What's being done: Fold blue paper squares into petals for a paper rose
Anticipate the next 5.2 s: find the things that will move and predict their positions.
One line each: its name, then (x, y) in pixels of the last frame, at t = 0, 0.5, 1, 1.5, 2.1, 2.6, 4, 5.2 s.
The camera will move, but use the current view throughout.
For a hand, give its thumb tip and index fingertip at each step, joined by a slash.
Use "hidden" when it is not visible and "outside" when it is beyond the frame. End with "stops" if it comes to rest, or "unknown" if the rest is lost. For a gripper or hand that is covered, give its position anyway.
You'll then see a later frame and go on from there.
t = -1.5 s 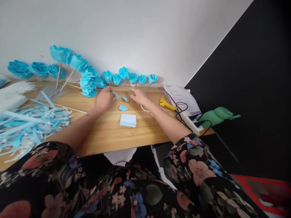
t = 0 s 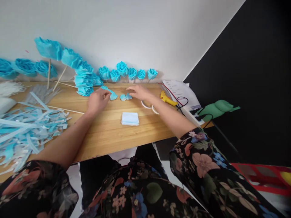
white-handled scissors: (152, 107) (152, 107) (152, 107) (152, 107) (152, 107) (152, 107) (197, 118) (151, 129)
thin roll of white tape: (146, 104) (146, 104) (146, 104) (146, 104) (146, 104) (150, 102) (163, 97) (134, 107)
pale blue paper square: (130, 117) (130, 117) (130, 117) (130, 116) (128, 111) (124, 106) hidden hidden
left hand: (109, 94)/(111, 95) (110, 95)/(111, 96) (122, 102)/(121, 106) (125, 106)/(124, 109) (127, 107)/(124, 110) (121, 101)/(120, 104) (154, 100)/(152, 101) (126, 106)/(129, 105)
right hand: (130, 94)/(125, 90) (123, 96)/(121, 92) (133, 113)/(132, 113) (132, 111)/(132, 113) (130, 108)/(128, 106) (150, 98)/(147, 94) (194, 125)/(176, 115) (164, 134)/(140, 125)

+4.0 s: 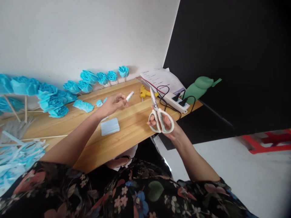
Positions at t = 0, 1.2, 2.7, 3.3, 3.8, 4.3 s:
white-handled scissors: (157, 113) (109, 140) (108, 139) (106, 138) (102, 137) (105, 133)
thin roll of white tape: (129, 97) (87, 122) (81, 120) (83, 123) (91, 124) (95, 119)
left hand: (127, 101)/(126, 102) (88, 120)/(94, 117) (82, 124)/(95, 121) (81, 128)/(100, 121) (90, 134)/(104, 129) (91, 130)/(102, 126)
right hand: (166, 117)/(152, 110) (127, 140)/(106, 135) (116, 142)/(105, 140) (113, 142)/(103, 140) (106, 138)/(98, 140) (108, 133)/(102, 136)

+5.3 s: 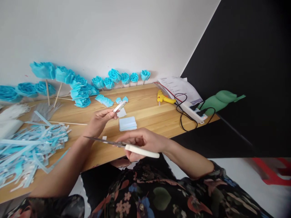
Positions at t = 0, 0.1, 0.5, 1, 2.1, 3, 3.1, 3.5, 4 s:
white-handled scissors: (126, 146) (128, 146) (139, 127) (129, 129) (132, 125) (141, 141) (150, 133) (181, 122) (153, 116)
thin roll of white tape: (120, 107) (118, 105) (119, 108) (121, 109) (127, 112) (132, 110) (134, 105) (144, 103) (145, 102)
left hand: (116, 113)/(116, 118) (115, 112)/(118, 113) (113, 110)/(116, 112) (110, 113)/(120, 114) (113, 119)/(122, 120) (133, 114)/(130, 119) (138, 110)/(136, 112) (150, 105)/(152, 101) (118, 107)/(119, 104)
right hand: (130, 163)/(115, 147) (134, 169)/(117, 147) (148, 129)/(134, 130) (136, 131)/(125, 131) (137, 124)/(127, 130) (145, 149)/(130, 142) (156, 145)/(136, 133) (178, 124)/(164, 117) (152, 111)/(152, 116)

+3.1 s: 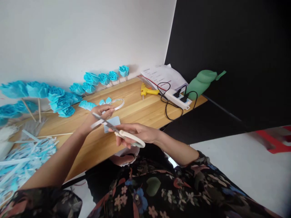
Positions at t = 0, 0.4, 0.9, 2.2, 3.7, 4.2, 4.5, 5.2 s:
white-handled scissors: (119, 132) (147, 116) (133, 112) (129, 112) stops
thin roll of white tape: (116, 105) (128, 100) stops
left hand: (114, 110)/(115, 112) (130, 102)/(133, 97) (97, 110)/(100, 107) (78, 117)/(83, 120) unknown
right hand: (125, 143)/(110, 134) (152, 117)/(141, 112) (135, 107)/(137, 111) (141, 99)/(143, 107) (139, 102)/(141, 108) (131, 101)/(136, 108) (114, 99)/(120, 105) (104, 106)/(96, 99)

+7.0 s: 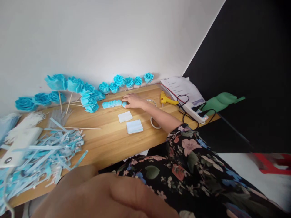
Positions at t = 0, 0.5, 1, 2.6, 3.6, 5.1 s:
pale blue paper square: (125, 116) (125, 116) (125, 116) hidden (123, 111) (129, 112)
right hand: (126, 107)/(122, 102) (129, 103)/(125, 93) (129, 103)/(126, 95) (131, 115)/(129, 113) (133, 113)/(129, 110) (132, 114)/(128, 105)

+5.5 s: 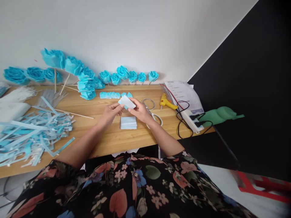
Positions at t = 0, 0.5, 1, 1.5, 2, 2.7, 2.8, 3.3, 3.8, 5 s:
pale blue paper square: (127, 103) (121, 101) (125, 105) (123, 103) (124, 104) (128, 104) (129, 105) (129, 105) (128, 110) (128, 109)
right hand: (128, 109)/(126, 99) (129, 109)/(126, 97) (131, 110)/(122, 109) (127, 109)/(125, 109) (128, 107)/(130, 107) (127, 110)/(126, 100) (127, 110)/(126, 100) (127, 109)/(126, 106) (129, 107)/(128, 106) unknown

